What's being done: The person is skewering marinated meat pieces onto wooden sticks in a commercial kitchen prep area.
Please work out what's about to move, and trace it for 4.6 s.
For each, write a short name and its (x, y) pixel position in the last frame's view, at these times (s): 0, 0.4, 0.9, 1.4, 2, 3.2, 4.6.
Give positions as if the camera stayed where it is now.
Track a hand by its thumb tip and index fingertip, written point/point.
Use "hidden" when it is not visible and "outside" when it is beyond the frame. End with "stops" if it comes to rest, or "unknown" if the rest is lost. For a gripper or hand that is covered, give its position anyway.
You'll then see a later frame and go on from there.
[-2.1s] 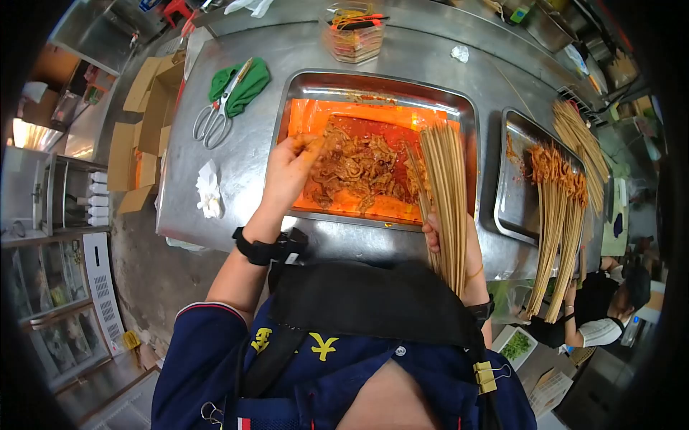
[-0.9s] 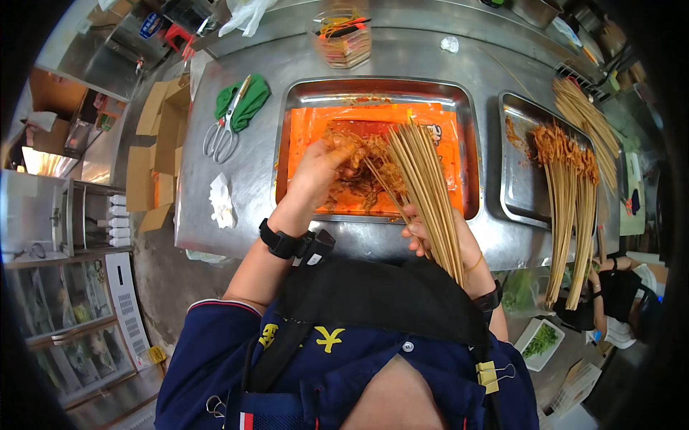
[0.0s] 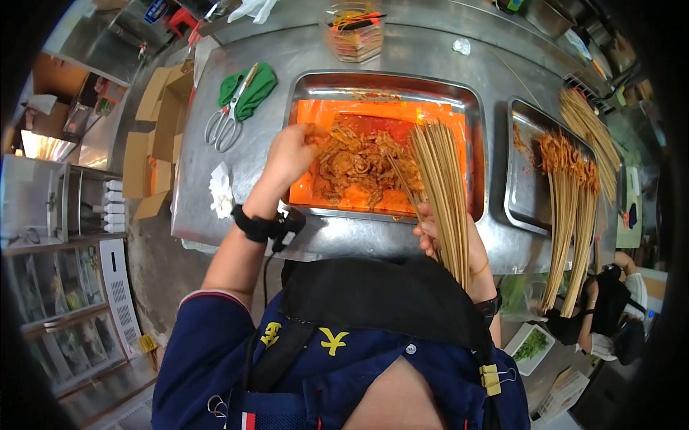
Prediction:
bundle of wooden skewers: (446, 200) (447, 199) (444, 201) (464, 204) (466, 204) (467, 206) (435, 203)
single wooden skewer: (409, 195) (410, 193) (408, 194) (428, 193) (431, 195) (434, 198) (399, 200)
left hand: (320, 143)/(322, 138) (329, 143)/(335, 137) (340, 146)/(345, 149) (375, 141)/(383, 138) (332, 169)/(343, 163) (382, 154)/(383, 151) (370, 136)/(373, 134)
right hand: (424, 222)/(421, 209) (426, 220)/(422, 207) (426, 222)/(421, 210) (442, 222)/(436, 208) (445, 221)/(438, 207) (449, 224)/(440, 211) (417, 225)/(411, 213)

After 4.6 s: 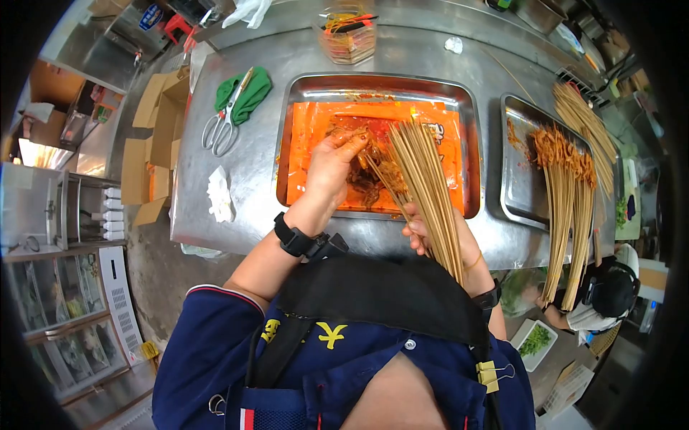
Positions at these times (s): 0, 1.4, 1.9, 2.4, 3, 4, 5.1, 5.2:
single wooden skewer: (395, 198) (406, 202) (403, 197) (406, 199) (411, 204) (423, 210) hidden hidden
marinated meat strip: (362, 141) (373, 146) (372, 153) (377, 158) (386, 158) (401, 172) hidden hidden
left hand: (364, 135)/(367, 134) (374, 150)/(372, 143) (366, 145)/(373, 140) (371, 147)/(379, 144) (384, 154)/(386, 146) (403, 165)/(406, 170) (398, 166)/(401, 169) (395, 169)/(399, 168)
right hand: (413, 221)/(408, 210) (417, 219)/(412, 208) (419, 219)/(413, 206) (421, 218)/(415, 207) (423, 218)/(419, 209) (428, 217)/(427, 212) (427, 225)/(428, 207) (430, 225)/(429, 209)

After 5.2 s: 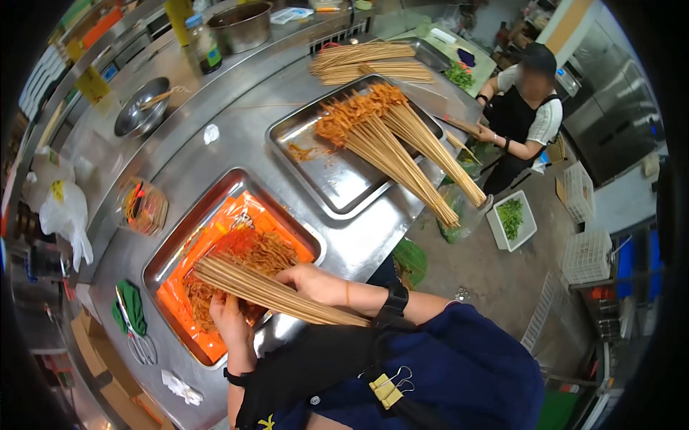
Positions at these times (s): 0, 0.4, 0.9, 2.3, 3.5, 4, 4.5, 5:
bundle of wooden skewers: (272, 293) (272, 292) (269, 297) (276, 288) (270, 280) (269, 279) (275, 274) (272, 275)
left hand: (233, 286)/(235, 282) (234, 286)/(237, 282) (232, 287)/(235, 284) (225, 281)/(231, 280) (228, 284)/(236, 284) (231, 283)/(235, 280) (192, 320)/(189, 312) (186, 312)/(188, 307)
right hand: (274, 308)/(270, 293) (277, 305)/(276, 292) (274, 315)/(259, 317) (272, 305)/(270, 307) (270, 307)/(264, 293) (273, 304)/(270, 293) stops

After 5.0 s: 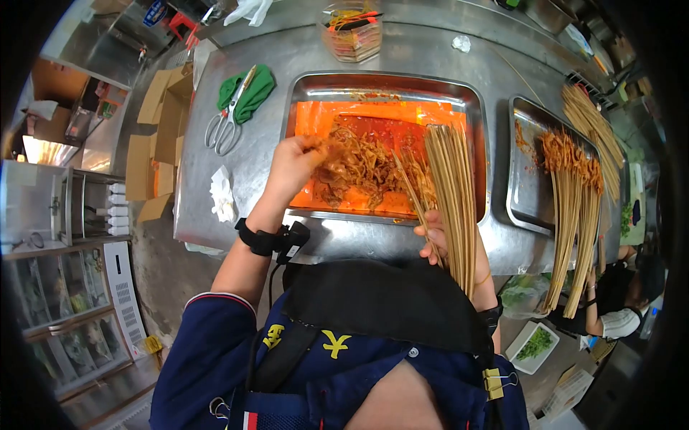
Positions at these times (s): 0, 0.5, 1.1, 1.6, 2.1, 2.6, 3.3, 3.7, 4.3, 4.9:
bundle of wooden skewers: (454, 205) (451, 206) (448, 206) (448, 206) (447, 206) (447, 209) (439, 210) (438, 209) (435, 207) (432, 208)
single wooden skewer: (417, 206) (416, 206) (411, 204) (411, 204) (410, 205) (410, 207) (402, 210) stops
marinated meat strip: hidden hidden hidden hidden hidden (339, 155) (361, 146) (376, 155) stops
left hand: (330, 147)/(333, 145) (332, 168)/(328, 155) (319, 175)/(329, 160) (326, 168)/(325, 164) (347, 182)/(335, 171) (335, 158)/(344, 151) (362, 141)/(368, 137) (370, 158)/(371, 154) (374, 161)/(372, 152) (367, 152)/(368, 148)
right hand: (431, 229)/(426, 217) (430, 228)/(425, 215) (428, 228)/(422, 214) (428, 228)/(423, 215) (427, 228)/(423, 215) (427, 230)/(422, 217) (420, 235)/(414, 222) (420, 232)/(414, 220) (418, 227)/(415, 215) (416, 230)/(410, 214)

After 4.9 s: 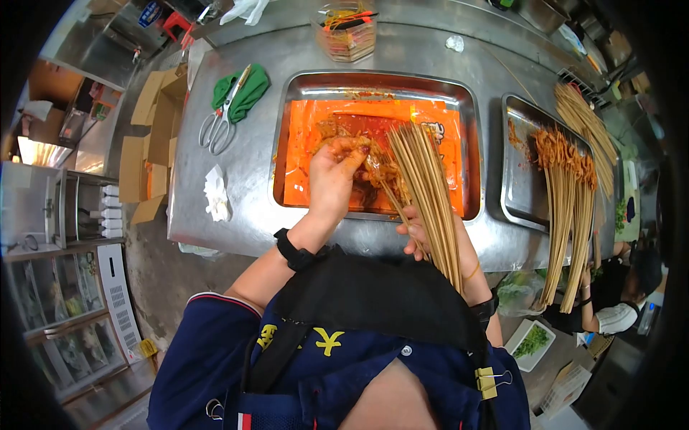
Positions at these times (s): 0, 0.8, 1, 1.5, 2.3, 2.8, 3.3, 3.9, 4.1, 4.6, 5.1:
bundle of wooden skewers: (427, 203) (433, 204) (430, 203) (436, 202) (439, 204) (442, 197) (464, 195) (450, 198) (449, 195) (467, 194) (454, 199)
single wooden skewer: (396, 205) (400, 207) (399, 206) (411, 213) hidden hidden hidden hidden hidden hidden hidden
single wooden skewer: hidden hidden hidden hidden hidden hidden (416, 201) (413, 199) (410, 192) (432, 175) (421, 184)
marinated meat strip: (369, 153) (372, 153) (377, 156) (393, 178) hidden hidden hidden hidden hidden hidden hidden
left hand: (362, 148)/(363, 144) (363, 148)/(370, 140) (371, 155)/(371, 143) (399, 181)/(395, 182) (403, 165)/(397, 152) (407, 150)/(416, 159) (400, 164)/(402, 172) (400, 164)/(402, 173) (394, 158)/(397, 168) (327, 148)/(327, 144) (349, 154)/(346, 151)
right hand: (412, 225)/(405, 210) (416, 225)/(409, 210) (415, 225)/(410, 212) (419, 220)/(416, 208) (423, 232)/(426, 214) (419, 219)/(402, 214) (431, 218)/(419, 194) (427, 218)/(422, 204) (423, 216)/(419, 199) (444, 206)/(436, 189) (434, 210)/(429, 197)

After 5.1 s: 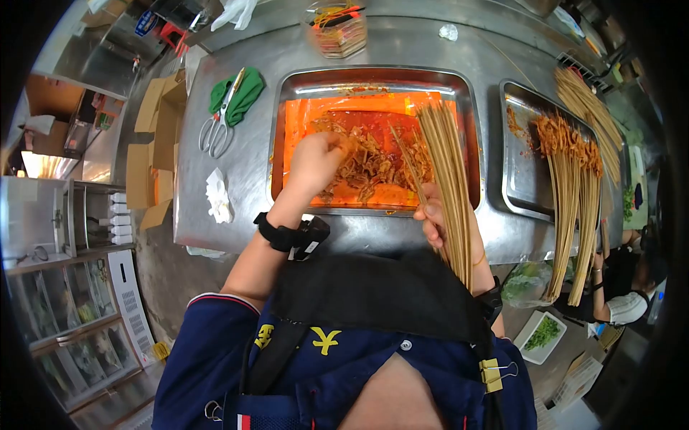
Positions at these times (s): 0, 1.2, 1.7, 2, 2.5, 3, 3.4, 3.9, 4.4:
bundle of wooden skewers: (449, 191) (445, 190) (440, 192) (435, 192) stops
single wooden skewer: (413, 177) (408, 177) (403, 181) (395, 183) (394, 185) (398, 188) stops
marinated meat strip: hidden hidden (356, 142) (357, 134) (360, 132) (369, 139) (366, 139) (370, 146) (371, 141)
left hand: (342, 150)/(340, 148) (352, 163)/(356, 148) (351, 133)/(359, 136) (350, 128)/(357, 129) (358, 131)/(368, 134) (367, 141)/(376, 139) (357, 131)/(362, 127) (364, 140)/(373, 140) (365, 135)/(368, 127)
right hand: (428, 204)/(423, 190) (423, 207)/(418, 193) (419, 210)/(415, 193) (413, 212)/(409, 196) stops

